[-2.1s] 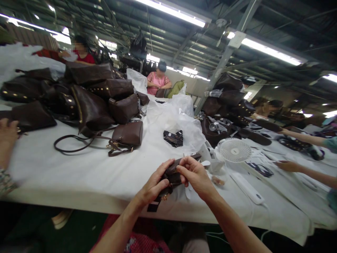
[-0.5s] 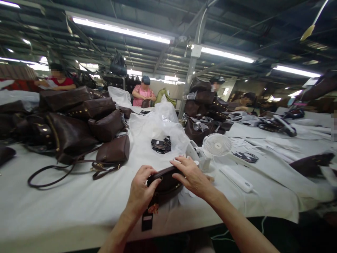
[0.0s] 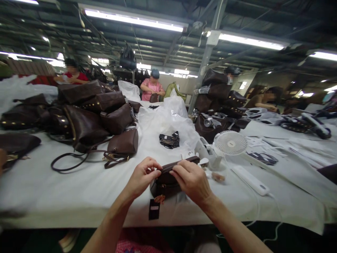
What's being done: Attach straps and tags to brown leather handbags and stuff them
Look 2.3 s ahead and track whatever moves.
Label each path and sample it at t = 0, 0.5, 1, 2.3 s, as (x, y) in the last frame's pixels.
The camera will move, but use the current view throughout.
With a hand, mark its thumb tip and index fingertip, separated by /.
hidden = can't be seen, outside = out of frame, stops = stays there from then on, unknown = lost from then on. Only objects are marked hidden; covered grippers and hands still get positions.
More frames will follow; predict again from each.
small brown leather handbag: (170, 180) (174, 175) (170, 177) (170, 177)
left hand: (161, 172)/(162, 172) (162, 168)/(161, 171) (160, 171)/(160, 174) (166, 184)/(163, 163)
right hand: (173, 170)/(172, 171) (166, 170)/(164, 170) (165, 171)/(167, 175) (171, 174)/(171, 176)

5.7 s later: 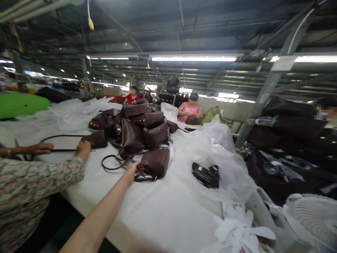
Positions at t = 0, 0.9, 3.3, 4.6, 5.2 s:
small brown leather handbag: (155, 162) (191, 212) (183, 213) (183, 213) (178, 206)
black hang tag with gold lettering: hidden hidden (237, 176) hidden outside
left hand: (142, 160)/(140, 163) (169, 184)/(172, 187) outside/(191, 228) outside (150, 199)/(148, 197)

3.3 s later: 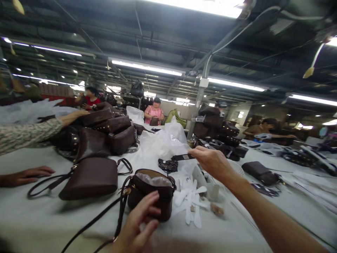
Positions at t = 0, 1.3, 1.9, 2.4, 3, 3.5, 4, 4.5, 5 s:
black hang tag with gold lettering: (182, 157) hidden (145, 232) (138, 224) (131, 217) (147, 177) (138, 181) stops
left hand: (152, 224)/(157, 201) (152, 244)/(156, 243) (123, 196)/(121, 195) (108, 184)/(112, 183) (113, 177)/(114, 174) (133, 183)/(135, 177) (136, 175)/(139, 174) (134, 169)/(135, 175) (135, 179)/(135, 171)
right hand: (196, 155)/(189, 156) (150, 250)/(146, 217) (139, 213)/(140, 223) (135, 202)/(134, 208) (125, 205)/(126, 212) (137, 164)/(139, 167) (135, 168)/(138, 170) (136, 169)/(139, 172) (137, 170)/(135, 168)

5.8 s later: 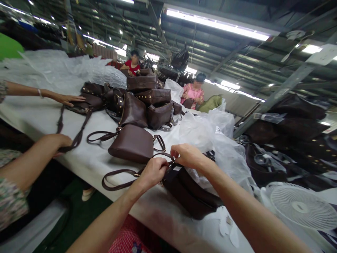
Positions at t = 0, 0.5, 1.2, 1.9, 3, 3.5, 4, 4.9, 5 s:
small brown leather handbag: (192, 191) (192, 194) (193, 192) (193, 191) (193, 192) (194, 193) (191, 191) (198, 177) (201, 178)
black hang tag with gold lettering: (176, 169) (169, 172) (171, 168) (171, 167) (172, 165) (175, 169) (178, 146) hidden hidden
left hand: (165, 166)/(169, 170) (170, 155)/(168, 158) (175, 157)/(171, 155) (171, 155)/(171, 155) (171, 157)/(170, 155) (174, 154)/(170, 159) (160, 149)/(162, 150) (161, 151)/(160, 150) (162, 152)/(160, 150)
right hand: (178, 159)/(171, 157) (173, 157)/(170, 158) (176, 156)/(172, 157) (177, 155)/(172, 157) (178, 151)/(175, 153) (176, 177)/(172, 168) (174, 140)/(173, 143) (164, 156)/(161, 152) (163, 155)/(161, 152)

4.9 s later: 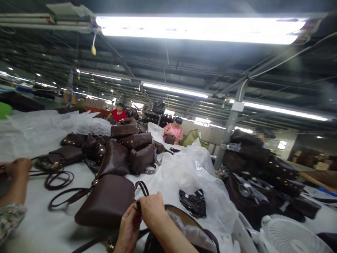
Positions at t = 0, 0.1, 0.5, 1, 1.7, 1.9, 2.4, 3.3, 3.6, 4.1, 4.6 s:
small brown leather handbag: (182, 233) (184, 234) (188, 237) outside outside outside outside outside outside outside outside
left hand: (140, 205)/(139, 204) (140, 206)/(140, 203) (146, 212)/(146, 211) unknown
right hand: (143, 211)/(141, 206) (142, 209)/(140, 207) (143, 219)/(143, 213) (172, 239)/(169, 218) (176, 247)/(174, 234) (183, 248)/(179, 234) (180, 250)/(175, 227) (148, 231)/(148, 235) (154, 236)/(154, 239) (156, 237)/(152, 228) (155, 195)/(159, 196)

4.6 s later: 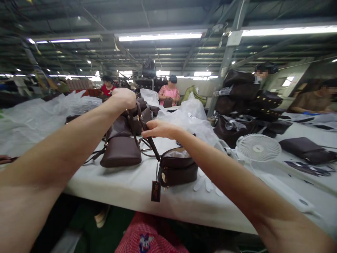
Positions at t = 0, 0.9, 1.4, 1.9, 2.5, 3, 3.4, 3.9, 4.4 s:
small brown leather handbag: (178, 167) (182, 167) (185, 164) (170, 163) (164, 165) (163, 163) (162, 169) (163, 168) (164, 164)
left hand: (141, 106)/(136, 107) (198, 143)/(193, 140) (159, 120)/(156, 126) (163, 118)/(159, 125) (146, 120)/(147, 119) (161, 121)/(159, 122) (161, 119)/(160, 127) (157, 120)/(155, 128) (139, 116)/(136, 122)
right hand: (142, 134)/(146, 135) (234, 29)/(227, 33) outside (233, 175)/(227, 168) (162, 149)/(162, 153) (181, 119)/(185, 124) (164, 115)/(168, 115) (172, 123)/(174, 128) (173, 143)/(172, 147)

